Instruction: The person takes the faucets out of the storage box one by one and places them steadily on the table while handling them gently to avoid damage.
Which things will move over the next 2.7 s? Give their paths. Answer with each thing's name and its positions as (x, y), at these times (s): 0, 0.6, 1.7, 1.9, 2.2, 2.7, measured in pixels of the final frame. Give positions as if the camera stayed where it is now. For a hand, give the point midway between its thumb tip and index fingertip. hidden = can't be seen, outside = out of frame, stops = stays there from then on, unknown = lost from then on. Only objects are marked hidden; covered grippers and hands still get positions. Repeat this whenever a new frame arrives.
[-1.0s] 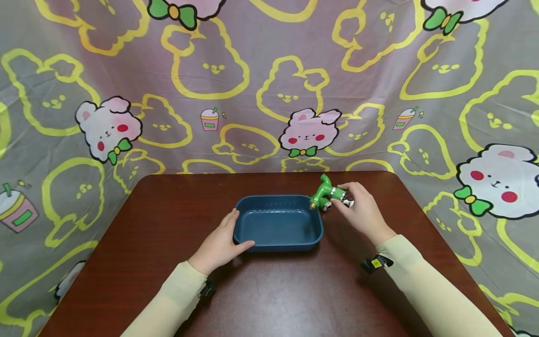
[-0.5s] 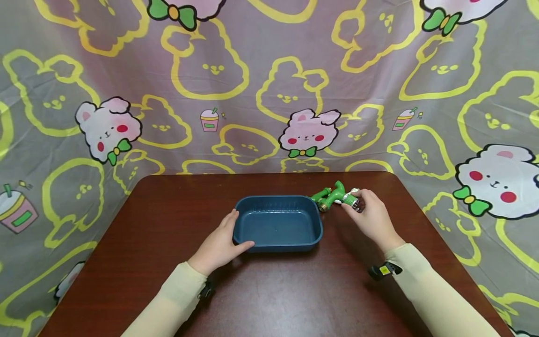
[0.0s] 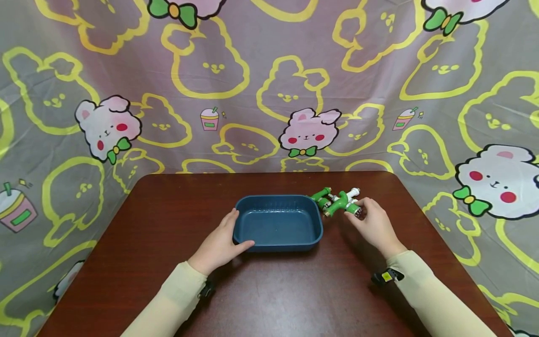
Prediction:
green faucet: (343, 203) (340, 213) (340, 218) (340, 218) (339, 218) hidden
right hand: (351, 211) (349, 218) (347, 223) stops

